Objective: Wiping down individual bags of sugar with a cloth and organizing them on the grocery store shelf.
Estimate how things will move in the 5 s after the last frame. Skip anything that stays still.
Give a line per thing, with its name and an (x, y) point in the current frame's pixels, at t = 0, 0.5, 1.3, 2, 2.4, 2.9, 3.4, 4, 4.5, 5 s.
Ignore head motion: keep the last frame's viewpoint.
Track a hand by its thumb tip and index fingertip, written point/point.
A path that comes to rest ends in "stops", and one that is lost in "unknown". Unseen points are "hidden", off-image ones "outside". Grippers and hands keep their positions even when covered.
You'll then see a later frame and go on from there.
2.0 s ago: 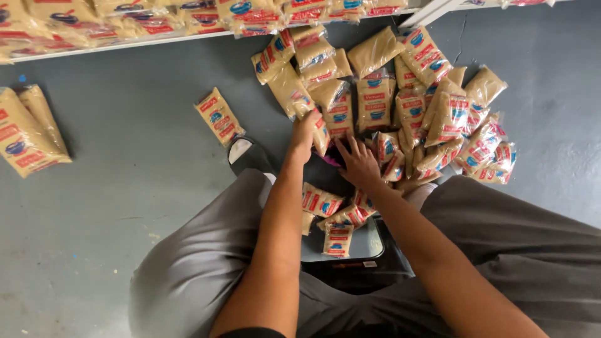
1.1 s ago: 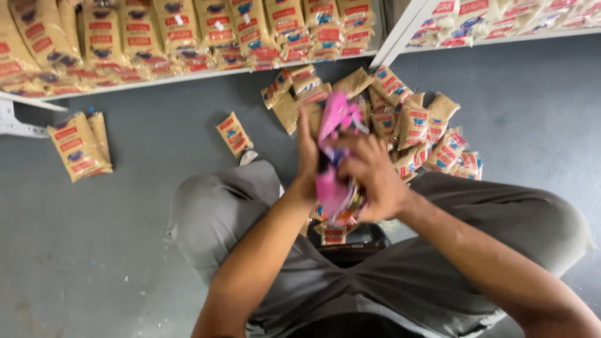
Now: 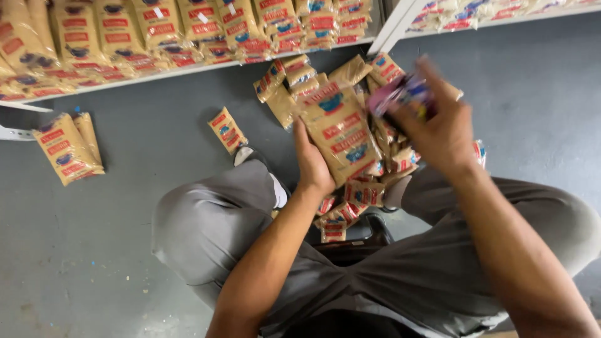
pink and black patterned cloth: (402, 97) (360, 98) (356, 111) (384, 102) (379, 99) (397, 100) (336, 166) (334, 144) (369, 101) (344, 157)
bag of brown sugar: (340, 131) (352, 159) (357, 168) (336, 115) (345, 110) (346, 133) (296, 109) (303, 108) (337, 141) (315, 131)
left hand: (295, 120)/(334, 105) (327, 110)/(356, 98) (335, 113)/(353, 97) (293, 92)/(296, 84) (345, 106)/(331, 72) (303, 100)/(349, 81) (258, 104)/(300, 70) (281, 102)/(312, 91) (303, 106)/(333, 100) (292, 123)/(312, 115)
right hand: (390, 118)/(411, 75) (378, 124)/(383, 66) (360, 127)/(355, 85) (388, 110)/(348, 103) (381, 111)/(353, 102) (396, 129)/(381, 90) (360, 208)/(329, 179) (354, 160)/(332, 137) (390, 111)/(380, 116) (363, 155)/(358, 147)

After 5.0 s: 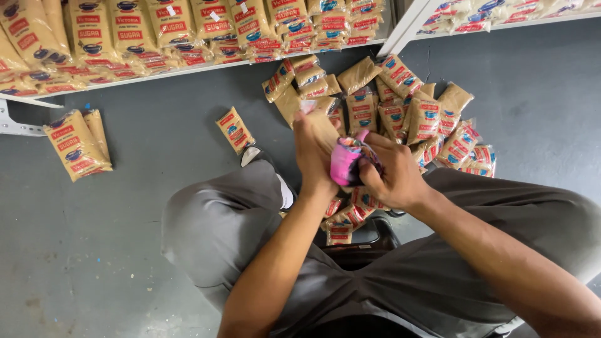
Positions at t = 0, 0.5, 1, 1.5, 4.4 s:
pink and black patterned cloth: (351, 161) (351, 123) (352, 174) (299, 159) (299, 159)
bag of brown sugar: (322, 134) (356, 168) (291, 130) (322, 129) hidden
left hand: (299, 126)/(319, 119) (325, 128)/(336, 112) (253, 106)/(268, 93) (302, 101)/(302, 93) unknown
right hand: (370, 159)/(365, 152) (363, 123)/(364, 111) (348, 169)/(356, 157) (335, 172)/(328, 126) (337, 111)/(335, 111)

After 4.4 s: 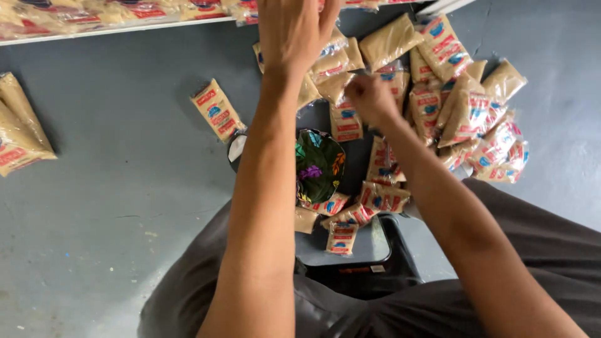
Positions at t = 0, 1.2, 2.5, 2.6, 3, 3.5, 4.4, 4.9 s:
pink and black patterned cloth: (317, 166) (317, 166) (490, 187) (454, 196) (367, 220) (356, 240) (374, 241) (426, 237)
bag of brown sugar: (346, 120) (310, 134) outside outside (424, 249) (372, 225) (402, 243) (413, 313)
right hand: (351, 87)/(348, 86) (316, 144)/(324, 137) (457, 155)/(473, 113) (437, 182)/(449, 141) (362, 234)/(363, 189) (367, 258)/(353, 226) (374, 261)/(358, 232) (401, 234)/(398, 172)

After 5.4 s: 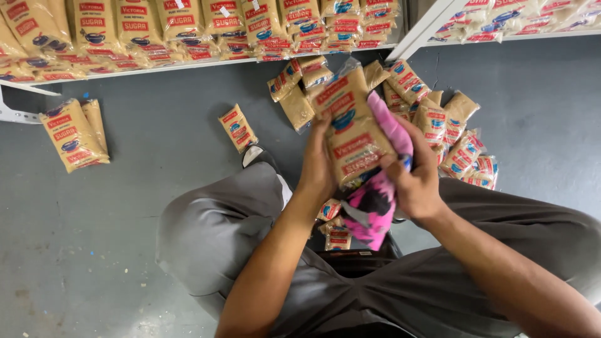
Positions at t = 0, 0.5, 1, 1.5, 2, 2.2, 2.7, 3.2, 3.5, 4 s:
pink and black patterned cloth: (380, 183) (410, 134) (337, 149) (356, 120) (369, 126) (372, 124) (356, 170) (346, 136) (351, 161) (402, 204)
bag of brown sugar: (351, 127) (372, 152) (353, 126) (356, 163) (353, 152) (359, 162) (347, 134) (334, 119) (330, 119) (320, 126)
left hand: (315, 116)/(347, 108) (356, 127)/(375, 123) (292, 126)/(348, 120) (323, 123)/(374, 124) (302, 128)/(362, 126) (323, 126)/(374, 126) (295, 122)/(350, 130) (292, 119)/(344, 114) (278, 119)/(328, 108) (306, 113)/(308, 105)
right hand: (375, 170)/(381, 125) (427, 106)/(421, 93) (354, 191)/(340, 157) (380, 156)/(363, 122) (403, 160)/(377, 135) (386, 151)/(372, 119) (386, 180)/(363, 163) (368, 174)/(347, 152) (374, 181)/(353, 174) (377, 157)/(370, 151)

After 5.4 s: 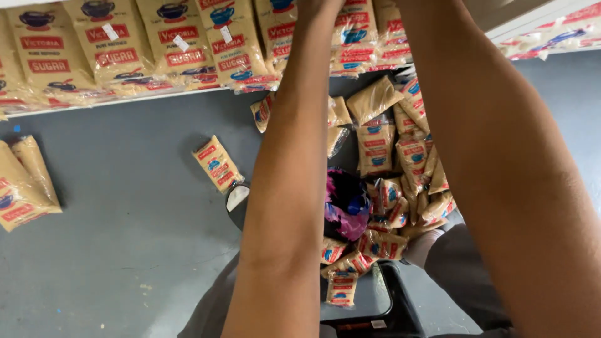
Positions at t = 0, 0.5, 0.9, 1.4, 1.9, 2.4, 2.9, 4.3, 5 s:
pink and black patterned cloth: (346, 204) (346, 204) (346, 204) (346, 196) (368, 201) (372, 185) hidden hidden hidden
bag of brown sugar: (331, 251) (331, 251) (331, 251) (331, 251) (337, 232) (338, 231) (466, 262) outside outside

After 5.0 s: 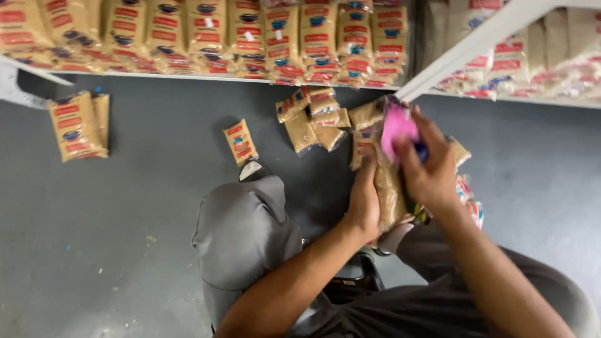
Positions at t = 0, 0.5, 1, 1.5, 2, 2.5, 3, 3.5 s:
pink and black patterned cloth: (401, 136) (432, 119) (396, 182) (472, 132) (377, 139) (422, 155) (407, 152) (398, 160)
bag of brown sugar: (389, 188) (402, 184) (350, 145) (386, 145) (367, 173) (374, 150) (391, 194) (384, 208)
left hand: (367, 152)/(398, 147) (373, 151)/(407, 156) (312, 132)/(333, 116) (364, 147)/(375, 141) (347, 140)/(372, 128) (319, 144)/(358, 130) (365, 147)/(390, 143) (370, 155)/(400, 163)
right hand: (400, 144)/(404, 119) (432, 124)/(433, 114) (380, 200)/(388, 151) (481, 107)/(466, 103) (381, 156)/(385, 134) (431, 121)/(407, 121) (404, 141)/(411, 125) (396, 140)/(399, 139)

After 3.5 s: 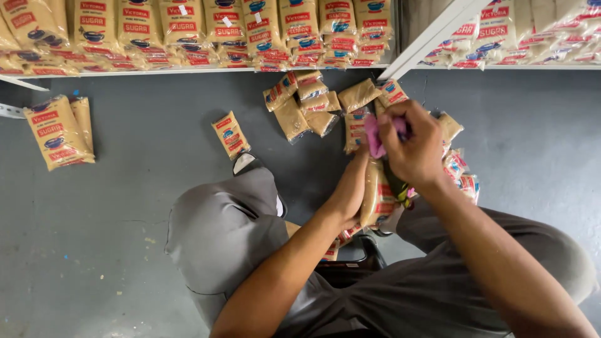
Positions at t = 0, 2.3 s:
pink and black patterned cloth: (387, 141) (370, 94)
left hand: (358, 139)/(390, 144) (368, 67)/(359, 66)

